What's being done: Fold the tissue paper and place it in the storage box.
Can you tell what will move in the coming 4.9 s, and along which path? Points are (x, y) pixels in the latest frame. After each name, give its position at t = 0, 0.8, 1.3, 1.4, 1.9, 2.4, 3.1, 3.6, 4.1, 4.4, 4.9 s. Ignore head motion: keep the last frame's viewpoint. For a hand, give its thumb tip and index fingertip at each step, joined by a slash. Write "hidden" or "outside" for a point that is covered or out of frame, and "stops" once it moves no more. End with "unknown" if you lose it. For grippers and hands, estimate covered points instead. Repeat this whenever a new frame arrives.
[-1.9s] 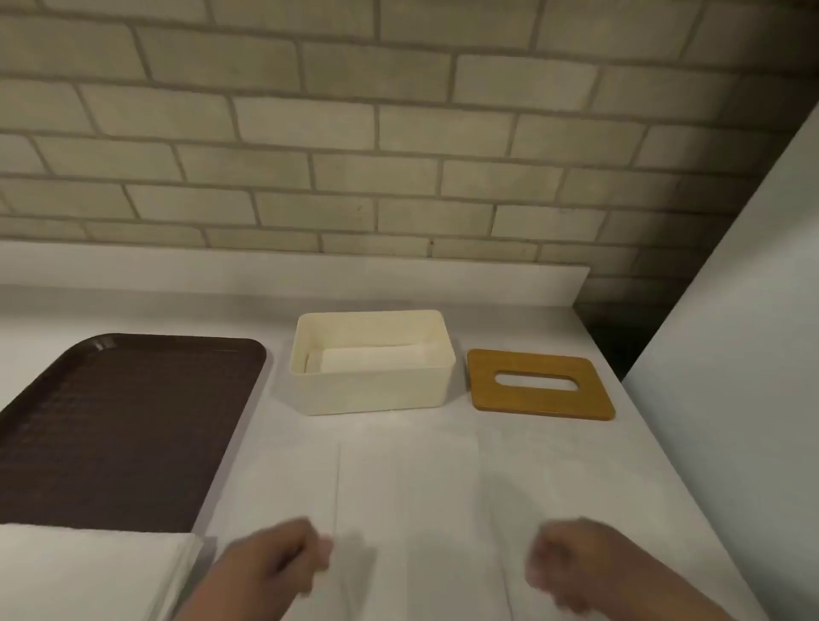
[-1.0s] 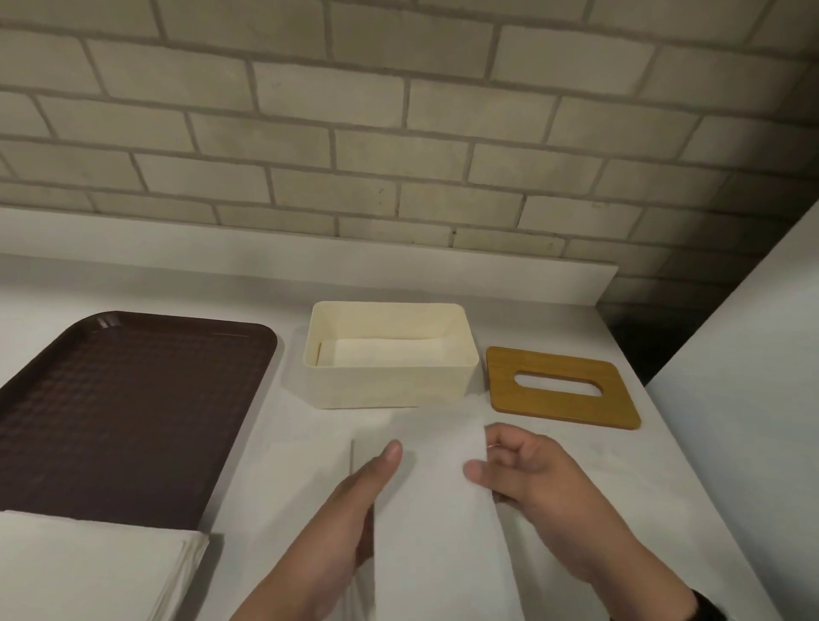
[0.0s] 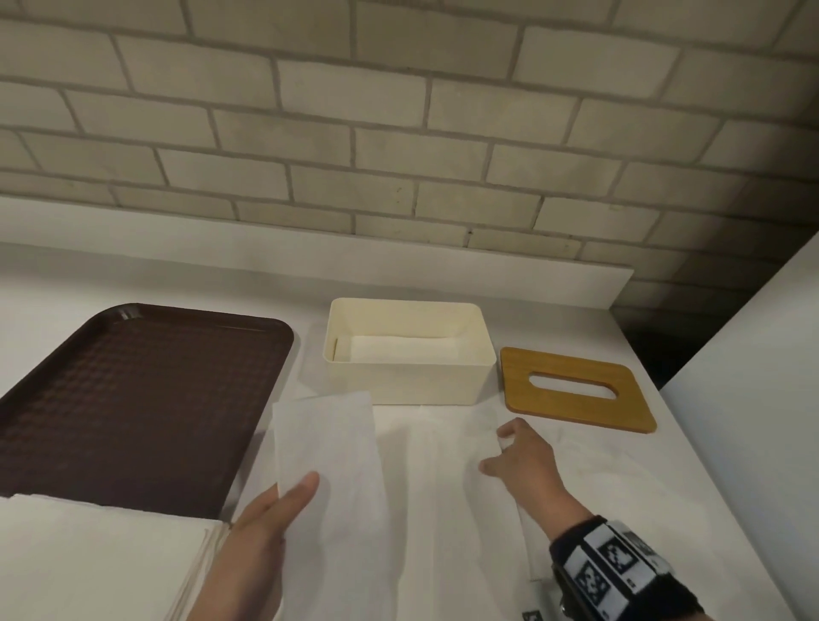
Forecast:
folded white tissue paper: (333, 506) (421, 485) (294, 479) (300, 480) (360, 470) (450, 441) (487, 414) (489, 392) (431, 320) (419, 316) (415, 328)
folded white tissue paper: (467, 512) (424, 485) hidden hidden hidden hidden hidden hidden hidden hidden hidden
folded white tissue paper: hidden hidden (417, 509) (417, 509) (483, 423) hidden hidden hidden hidden hidden hidden
left hand: (335, 482)/(338, 462) (381, 432)/(424, 434) (269, 445)/(309, 440) (272, 445)/(313, 440) (340, 421)/(364, 423) (440, 406)/(472, 409) (467, 389)/(462, 365) (481, 396)/(463, 366) (376, 317)/(365, 300) (363, 326)/(351, 297) (351, 326)/(362, 302)
right hand: (480, 464)/(500, 434) (431, 412)/(428, 396) (425, 469)/(473, 416) (433, 470)/(473, 410) (508, 400)/(470, 379) (452, 401)/(473, 420) (497, 395)/(494, 371) (496, 381)/(486, 361) (495, 354)/(501, 331) (476, 309)/(476, 288) (470, 329)/(452, 288)

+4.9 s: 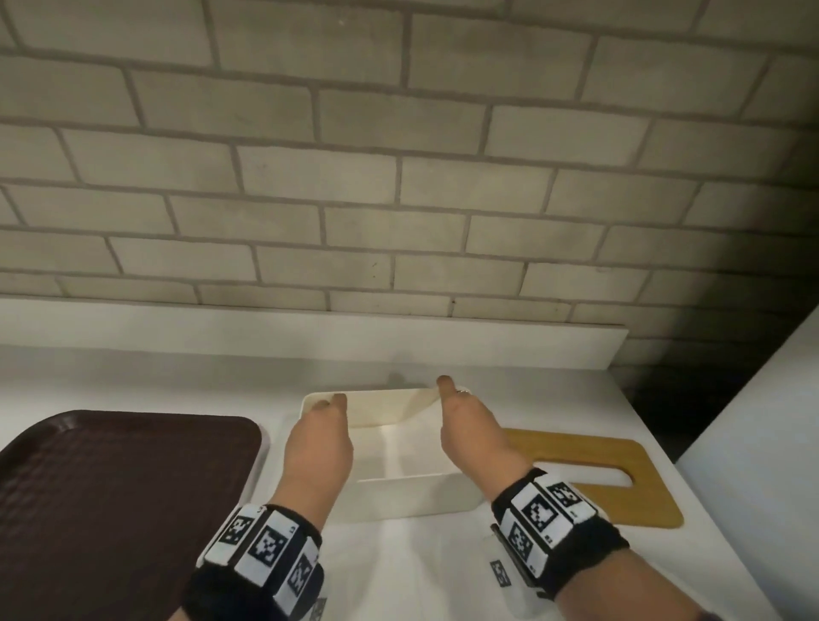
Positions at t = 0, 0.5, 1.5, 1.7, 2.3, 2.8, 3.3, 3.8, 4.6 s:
folded white tissue paper: (397, 448) (378, 474) stops
folded white tissue paper: hidden hidden outside outside (405, 619) outside outside outside outside
folded white tissue paper: hidden hidden hidden hidden hidden outside outside (364, 607) outside
left hand: (325, 429)/(337, 396) (298, 434)/(305, 419) outside/(250, 583) outside/(265, 581) outside/(342, 555) outside/(90, 609) outside outside/(196, 601) outside/(158, 613)
right hand: (462, 421)/(439, 372) (495, 436)/(487, 397) outside/(420, 580) outside (444, 561)/(438, 565) outside outside (412, 536)/(393, 469) (318, 620)/(344, 581)

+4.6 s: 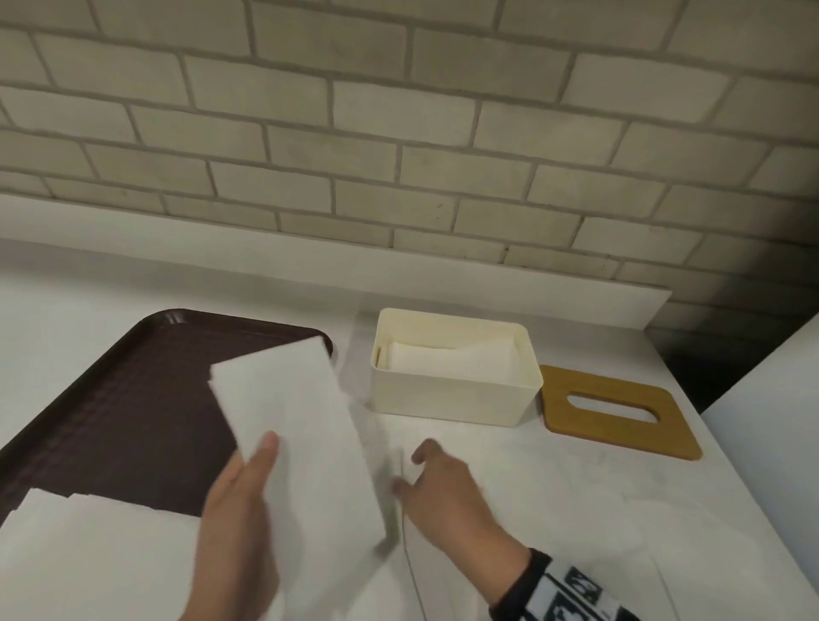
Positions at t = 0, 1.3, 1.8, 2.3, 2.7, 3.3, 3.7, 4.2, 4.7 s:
folded white tissue paper: (305, 467) (433, 451) (463, 445) (505, 420) (489, 410) (465, 355) (458, 359) (452, 364) (452, 364)
left hand: (280, 431)/(298, 423) (428, 435)/(437, 419) (455, 427)/(459, 405) (478, 394)/(466, 365) (463, 382)/(470, 369) (398, 354)/(399, 316) (392, 343)/(405, 323) (404, 367)/(424, 356) (346, 394)/(356, 370)
right hand: (394, 467)/(411, 449) (460, 401)/(466, 389) (488, 414)/(474, 405) (522, 401)/(516, 378) (489, 421)/(502, 387) (526, 338)/(512, 313) (513, 351)/(501, 310) (484, 379)/(463, 362) (415, 432)/(425, 422)

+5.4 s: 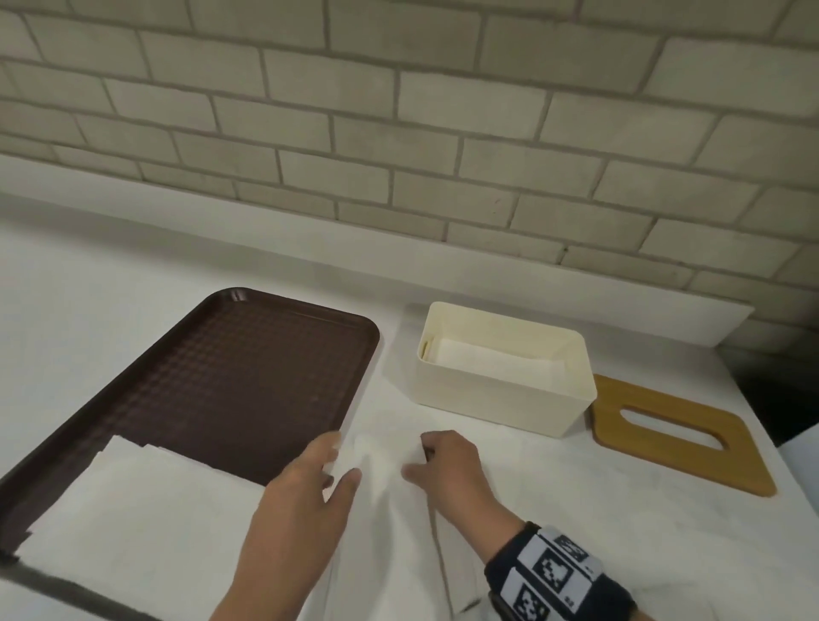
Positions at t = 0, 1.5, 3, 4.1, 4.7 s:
folded white tissue paper: (386, 531) (563, 432) (543, 398) (513, 349) (485, 354)
left hand: (358, 465)/(345, 422) (548, 388)/(547, 385) (489, 346)/(511, 351) (476, 345)/(483, 333) (443, 357)/(452, 335)
right hand: (411, 464)/(427, 467) (580, 388)/(568, 377) (522, 416)/(544, 365) (516, 349)/(505, 336) (509, 365)/(513, 363)

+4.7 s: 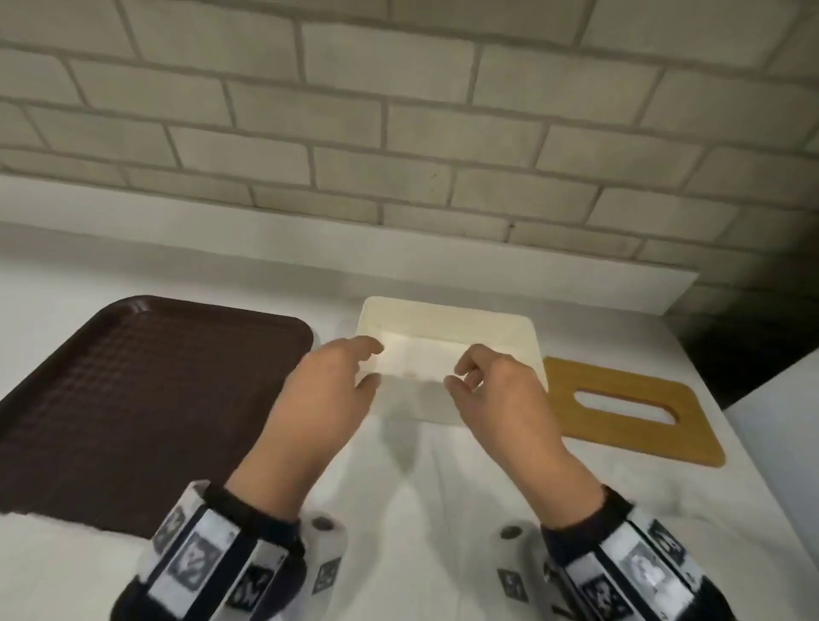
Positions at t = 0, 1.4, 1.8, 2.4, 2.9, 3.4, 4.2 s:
stack of folded white tissues: (409, 525) (389, 568) (410, 506) (506, 418) (379, 522) (381, 522) (399, 441)
left hand: (374, 369)/(384, 341) (371, 502)/(346, 457) (345, 485)/(349, 481) (335, 491)/(355, 488) (361, 471)/(368, 450) (370, 473)/(362, 436) (329, 384)/(339, 355)
right hand: (449, 372)/(454, 367) (444, 436)/(441, 440) (523, 393)/(514, 402) (606, 332)/(582, 339) (434, 416)/(429, 435) (433, 431)/(421, 404) (451, 394)/(440, 354)

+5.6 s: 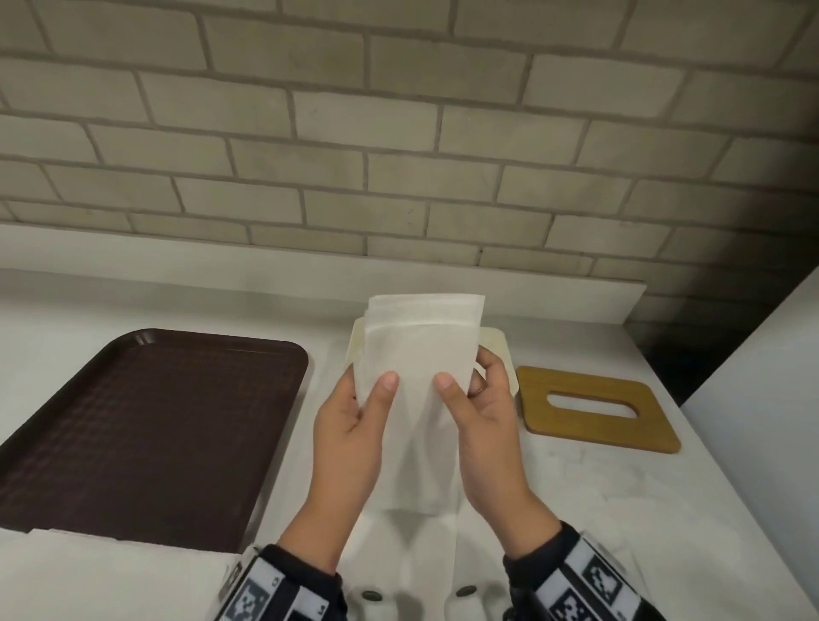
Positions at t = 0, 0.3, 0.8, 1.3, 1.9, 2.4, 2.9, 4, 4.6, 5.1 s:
stack of folded white tissues: (417, 403) (409, 409) (418, 396) (394, 371) (413, 390) (416, 411) (425, 406) (415, 389) (414, 391) (440, 349)
left hand: (391, 372)/(399, 351) (399, 378)/(381, 355) (403, 375)/(396, 357) (363, 370)/(318, 333) (401, 371)/(401, 356) (406, 387)/(403, 362) (411, 372)/(411, 353) (432, 363)/(414, 340) (431, 370)/(409, 345) (381, 338)/(357, 315)
right hand: (442, 372)/(455, 342) (430, 378)/(433, 352) (444, 367)/(439, 346) (453, 415)/(453, 403) (448, 365)/(458, 340) (441, 387)/(429, 365) (445, 374)/(432, 355) (436, 355)/(423, 343) (425, 367)/(419, 351) (485, 331)/(498, 296)

